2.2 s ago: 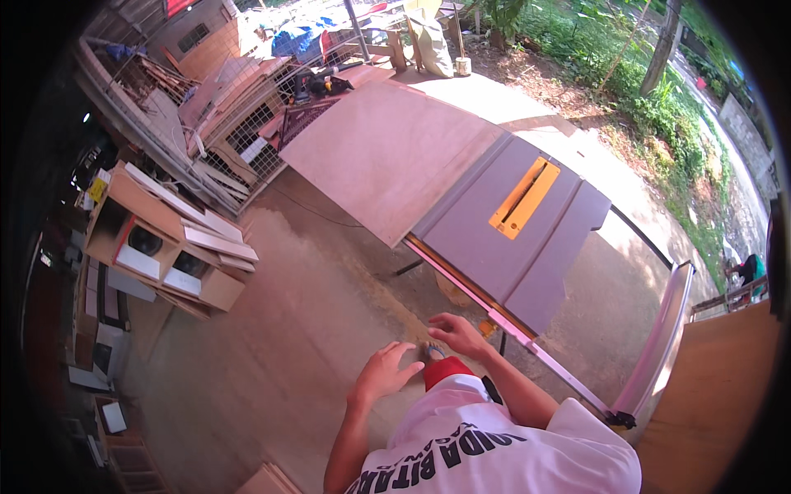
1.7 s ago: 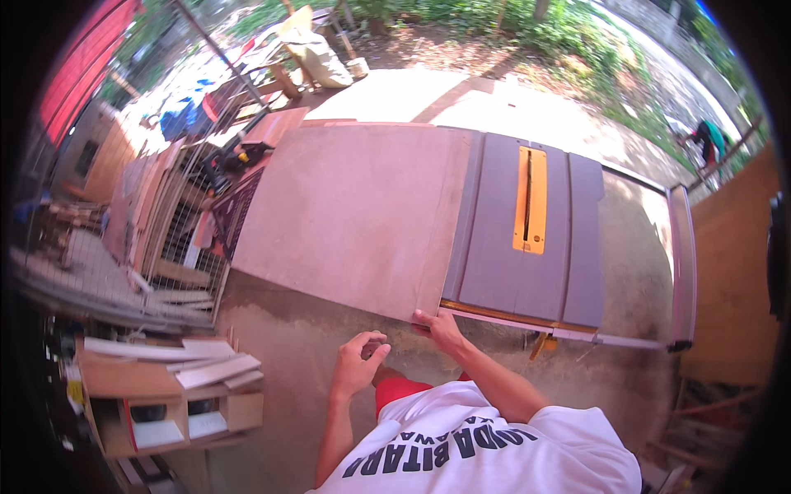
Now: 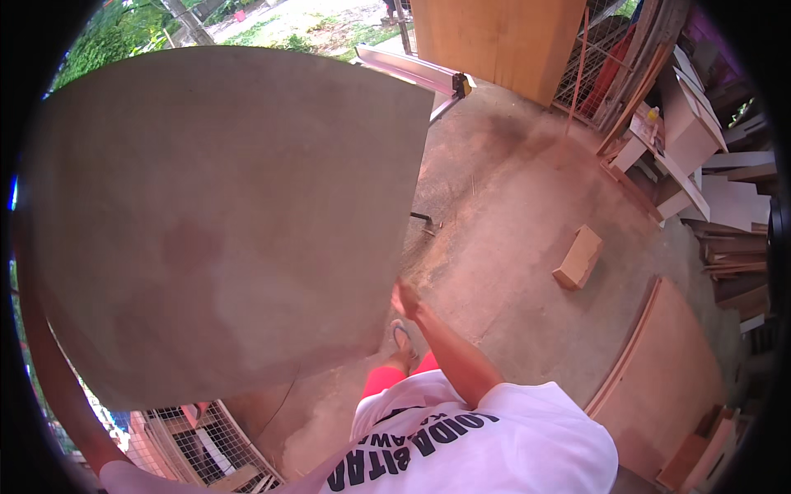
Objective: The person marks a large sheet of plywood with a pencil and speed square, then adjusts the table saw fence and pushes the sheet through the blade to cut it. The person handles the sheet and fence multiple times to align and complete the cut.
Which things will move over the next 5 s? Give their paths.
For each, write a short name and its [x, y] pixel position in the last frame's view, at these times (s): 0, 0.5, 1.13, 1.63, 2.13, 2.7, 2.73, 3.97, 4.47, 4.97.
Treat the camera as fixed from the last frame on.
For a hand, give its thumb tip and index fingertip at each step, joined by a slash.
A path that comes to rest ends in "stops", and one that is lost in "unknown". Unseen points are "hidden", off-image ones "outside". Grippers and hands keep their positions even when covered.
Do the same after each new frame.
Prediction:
large plywood sheet: [229, 222] [389, 201] [422, 177] [424, 166] [430, 169] [427, 172] [429, 171] [430, 172] [426, 172] [415, 165]
left hand: [55, 185]/[44, 189] [245, 223]/[249, 237] [318, 225]/[311, 247] [326, 242]/[314, 257] [361, 269]/[345, 280] [359, 266]/[342, 277] [360, 266]/[342, 277] [352, 269]/[349, 284] [358, 275]/[354, 290] [337, 275]/[348, 295]
right hand: [396, 266]/[384, 266] [510, 153]/[518, 154] [511, 136]/[517, 138] [506, 124]/[506, 129] [499, 124]/[505, 127] [494, 121]/[502, 126] [495, 120]/[502, 125] [491, 122]/[499, 124] [489, 123]/[497, 126] [490, 107]/[500, 119]

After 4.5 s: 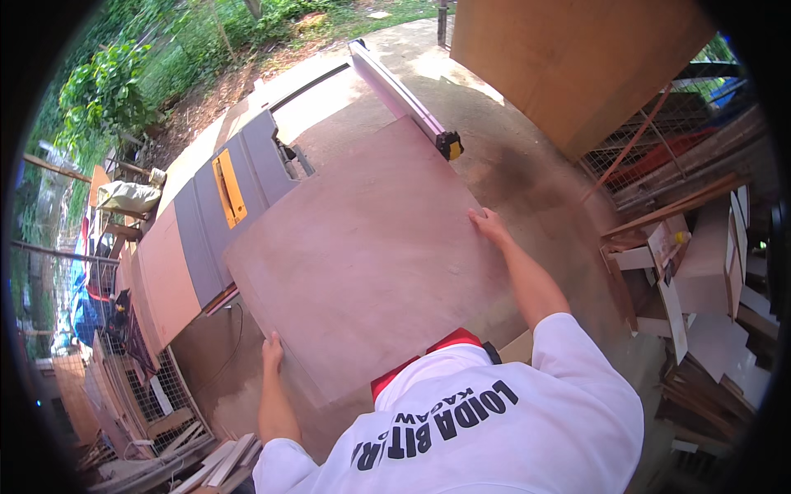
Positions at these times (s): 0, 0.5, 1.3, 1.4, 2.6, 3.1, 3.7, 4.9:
large plywood sheet: [361, 259] [345, 264] [154, 334] [127, 344] [180, 304] [186, 314] [196, 306] [182, 277]
left hand: [275, 330]/[273, 335] [248, 341]/[259, 351] unknown
right hand: [468, 210]/[483, 208] [472, 200]/[483, 211] [229, 406]/[210, 392] [196, 381]/[187, 348] [222, 395]/[223, 392] [210, 388]/[208, 383] [228, 370]/[224, 368] [404, 309]/[406, 309]

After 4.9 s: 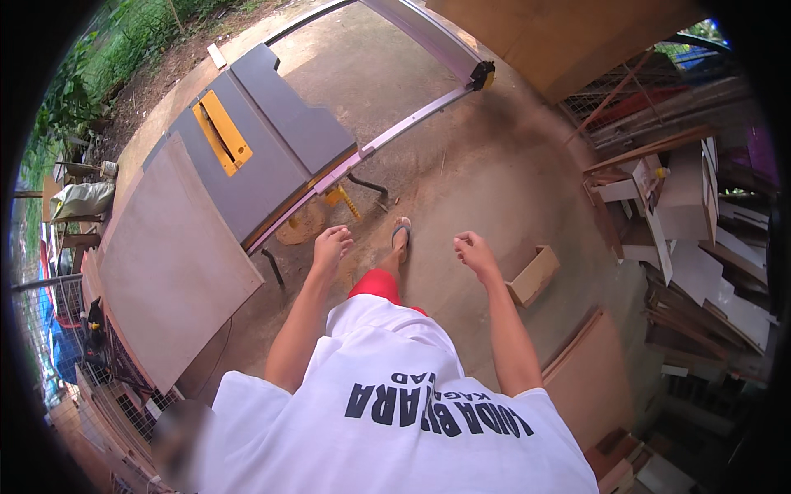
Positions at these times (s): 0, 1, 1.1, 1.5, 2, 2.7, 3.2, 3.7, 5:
aluminium table saw fence: [430, 33] [430, 33] [430, 33] [430, 33] [430, 33] [411, 26] [397, 33] [398, 36] [393, 38]
left hand: [345, 230]/[348, 226] [333, 166]/[338, 155] [331, 166]/[338, 155] [329, 162]/[338, 151] [344, 169]/[342, 169] [456, 114]/[454, 114] [453, 136]/[454, 141] [471, 123]/[471, 119] [488, 137]/[481, 138]
right hand: [456, 240]/[456, 240] [507, 55]/[508, 58] [509, 55]/[510, 59] [519, 53]/[522, 56] [502, 39]/[504, 41] outside outside/[347, 1] [344, 3]/[352, 7] outside/[345, 6]

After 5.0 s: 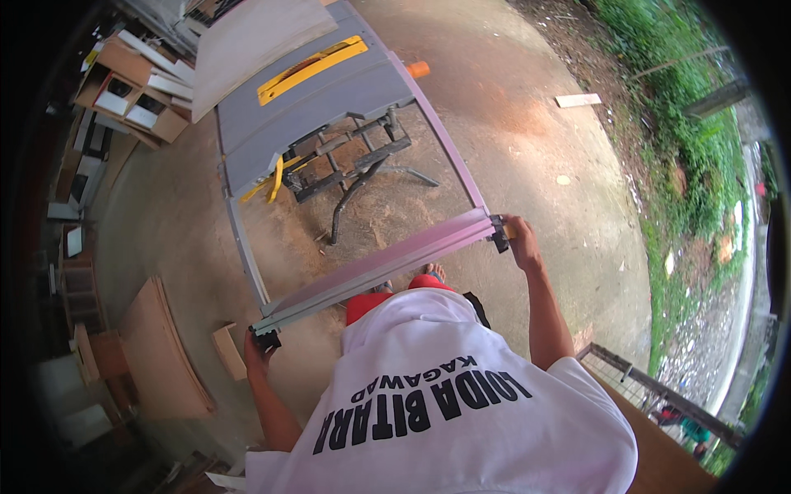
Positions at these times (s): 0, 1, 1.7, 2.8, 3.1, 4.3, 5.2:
aluminium table saw fence: [381, 269] [378, 268] [371, 275] [363, 278] [351, 276] [276, 114] [283, 98]
left hand: [247, 328]/[261, 326] [250, 343]/[265, 322] [250, 346]/[267, 329] [248, 323]/[269, 336] [241, 323]/[254, 338] [199, 167]/[215, 178] [206, 180]/[211, 184]
right hand: [512, 214]/[497, 220] [527, 225]/[511, 225] [516, 218]/[517, 221] [531, 205]/[518, 214] [523, 193]/[521, 207] [419, 24]/[435, 37] [368, 10]/[397, 26]

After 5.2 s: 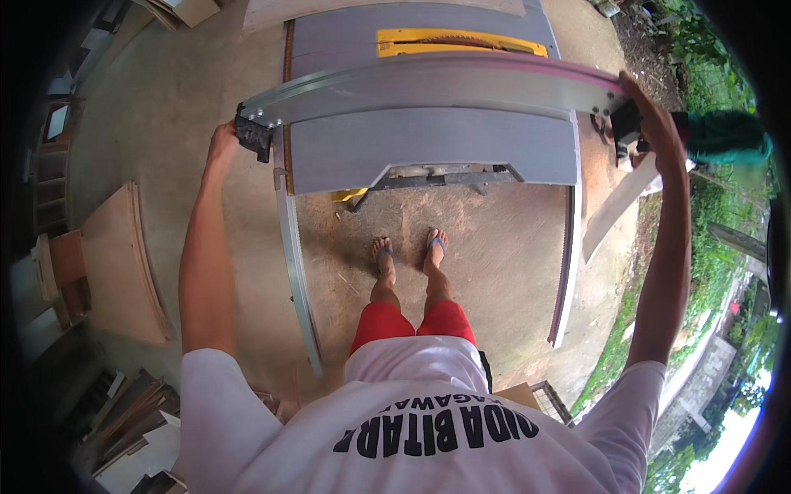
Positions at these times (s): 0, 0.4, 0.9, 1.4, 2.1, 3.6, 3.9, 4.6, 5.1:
aluminium table saw fence: [439, 84] [463, 63] [462, 65] [469, 88] [479, 96] [486, 101] [491, 93] [478, 102] [456, 104]
left hand: [242, 120]/[247, 124] [227, 116]/[230, 121] [234, 110]/[235, 113] [233, 121]/[236, 123] [233, 108]/[241, 121] [249, 76]/[258, 77] [229, 78]/[242, 71] [228, 119]/[239, 118] [224, 133]/[236, 133]
right hand: [629, 85]/[623, 112] [650, 57]/[641, 55] [631, 64]/[622, 72] [592, 97]/[585, 108] [592, 86]/[568, 102] [583, 79]/[580, 70] [591, 79]/[590, 67] [609, 119]/[597, 122] [579, 112]/[566, 113]

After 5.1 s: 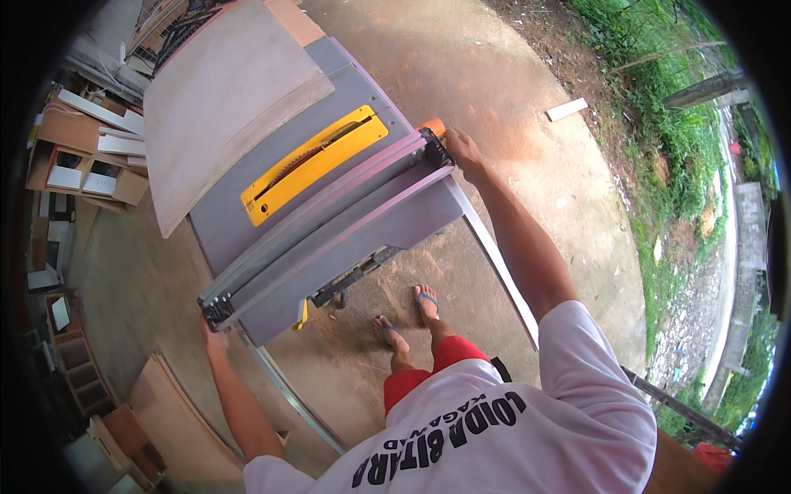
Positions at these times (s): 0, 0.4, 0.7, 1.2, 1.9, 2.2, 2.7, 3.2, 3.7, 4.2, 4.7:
large plywood sheet: [225, 105] [225, 105] [225, 105] [225, 105] [225, 105] [225, 105] [225, 105] [225, 105] [222, 99] [228, 108] [190, 179]
aluminium table saw fence: [324, 222] [323, 230] [304, 240] [304, 240] [304, 240] [304, 240] [281, 251] [286, 234] [264, 226] stops
left hand: [205, 309]/[213, 304] [228, 300]/[234, 295] [229, 334]/[239, 331] [346, 422]/[347, 410] [269, 450]/[269, 443] [249, 456]/[254, 455] [183, 363]/[186, 367] [124, 194]/[129, 192] [174, 106]/[175, 101] [188, 73]/[187, 75] [152, 127]/[156, 127]
right hand: [445, 132]/[441, 138] [447, 151]/[429, 147] [476, 149]/[471, 160] [380, 392]/[381, 380] [261, 381]/[261, 377] [261, 293]/[263, 285] [250, 292]/[252, 284] [264, 289]/[274, 300] [203, 216]/[217, 225] [192, 221]/[199, 241] [171, 302]/[176, 311]

